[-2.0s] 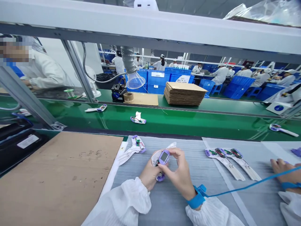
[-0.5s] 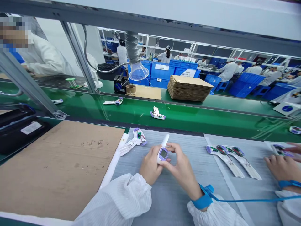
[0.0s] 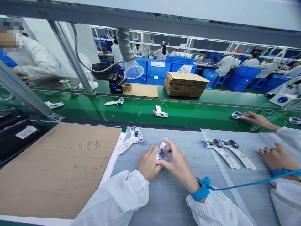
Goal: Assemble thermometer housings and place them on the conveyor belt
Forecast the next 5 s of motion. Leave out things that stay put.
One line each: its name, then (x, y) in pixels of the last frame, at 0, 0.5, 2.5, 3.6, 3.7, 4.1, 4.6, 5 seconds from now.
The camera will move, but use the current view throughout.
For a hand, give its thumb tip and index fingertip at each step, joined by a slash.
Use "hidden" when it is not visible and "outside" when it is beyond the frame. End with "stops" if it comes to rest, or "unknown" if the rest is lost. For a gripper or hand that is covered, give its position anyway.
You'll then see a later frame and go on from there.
white and purple thermometer housing: (161, 153) (157, 155) (236, 142) hidden hidden (239, 151) stops
white and purple thermometer housing: (116, 102) (116, 102) (144, 100) (108, 136) (103, 141) stops
white and purple thermometer housing: (160, 112) (160, 112) (160, 112) (158, 153) (156, 171) (157, 159) (154, 161) (155, 148)
left hand: (165, 157)/(163, 154) (164, 157)/(162, 155) (142, 108)/(141, 102) (127, 141)/(123, 127) (150, 158)/(151, 144) (159, 148)/(163, 147) (162, 158)/(163, 149) (162, 155)/(160, 150)
right hand: (159, 160)/(163, 141) (159, 158)/(157, 156) (235, 144)/(238, 142) (167, 139)/(163, 142) (162, 146)/(157, 149) (166, 143)/(165, 142) (163, 154)/(156, 155) (162, 154)/(158, 148)

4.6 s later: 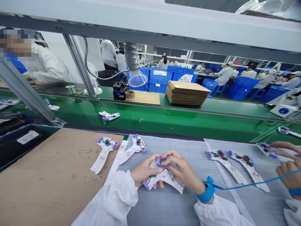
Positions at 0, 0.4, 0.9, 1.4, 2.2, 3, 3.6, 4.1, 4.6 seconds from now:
white and purple thermometer housing: (163, 176) (163, 166) (161, 163) (161, 164) (163, 166) (163, 166) (163, 166) (158, 158) (160, 161)
left hand: (167, 170)/(167, 160) (167, 166)/(164, 161) (165, 166)/(164, 159) (165, 166)/(164, 159) (166, 170)/(167, 163) (166, 170)/(167, 162) (166, 170)/(168, 163) (160, 161)/(159, 156) (166, 167)/(159, 152)
right hand: (167, 166)/(161, 167) (167, 165)/(163, 158) (169, 164)/(164, 159) (170, 162)/(168, 160) (170, 160)/(169, 162) (171, 160)/(169, 161) (171, 160)/(168, 162) (168, 162)/(168, 159) (164, 166)/(170, 155)

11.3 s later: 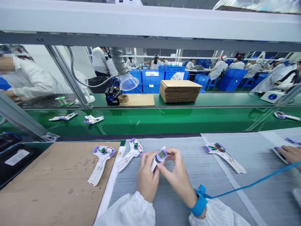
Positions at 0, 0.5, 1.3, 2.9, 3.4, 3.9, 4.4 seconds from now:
white and purple thermometer housing: (159, 158) (161, 161) (161, 162) (202, 153) (229, 147) (232, 156) (232, 156)
white and purple thermometer housing: (94, 119) (94, 119) (94, 119) (94, 119) (140, 138) (171, 150) (176, 158)
left hand: (159, 161)/(161, 154) (165, 167)/(158, 150) (167, 169)/(160, 154) (154, 134)/(155, 125) (168, 103)/(169, 101) unknown
right hand: (162, 164)/(167, 152) (165, 168)/(172, 157) (162, 171)/(166, 157) (207, 157)/(206, 149) (217, 140)/(215, 131) (172, 153)/(169, 148) (180, 159)/(178, 158)

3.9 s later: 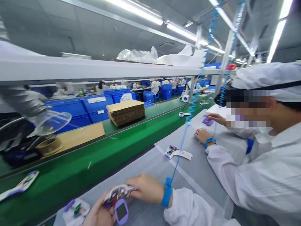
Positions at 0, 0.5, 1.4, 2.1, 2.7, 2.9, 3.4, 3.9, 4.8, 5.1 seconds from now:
white and purple thermometer housing: (119, 198) (120, 208) outside outside outside outside (109, 224) (112, 215) (114, 218) (115, 219)
right hand: (126, 197)/(122, 193) (136, 198)/(135, 198) (124, 216)/(120, 214) (125, 215)/(115, 212) (124, 207)/(124, 209) (124, 206)/(124, 209) (124, 210)/(122, 216) (115, 221)/(121, 200) outside/(117, 212) outside/(114, 204)

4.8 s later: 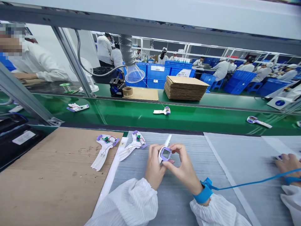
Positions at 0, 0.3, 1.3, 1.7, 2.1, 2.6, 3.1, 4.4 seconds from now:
white and purple thermometer housing: (165, 153) (165, 154) (233, 145) (236, 154) stops
white and purple thermometer housing: (163, 111) (163, 111) (182, 105) (182, 122) (182, 154) (169, 171) (167, 164) (170, 157)
left hand: (171, 158)/(166, 147) (169, 158)/(166, 148) (181, 108)/(178, 106) unknown
right hand: (166, 161)/(171, 151) (162, 162)/(170, 145) (226, 137)/(228, 129) (183, 139)/(183, 134) (175, 163)/(174, 143) (166, 167)/(161, 158) (173, 159)/(171, 159) (172, 159)/(170, 151)

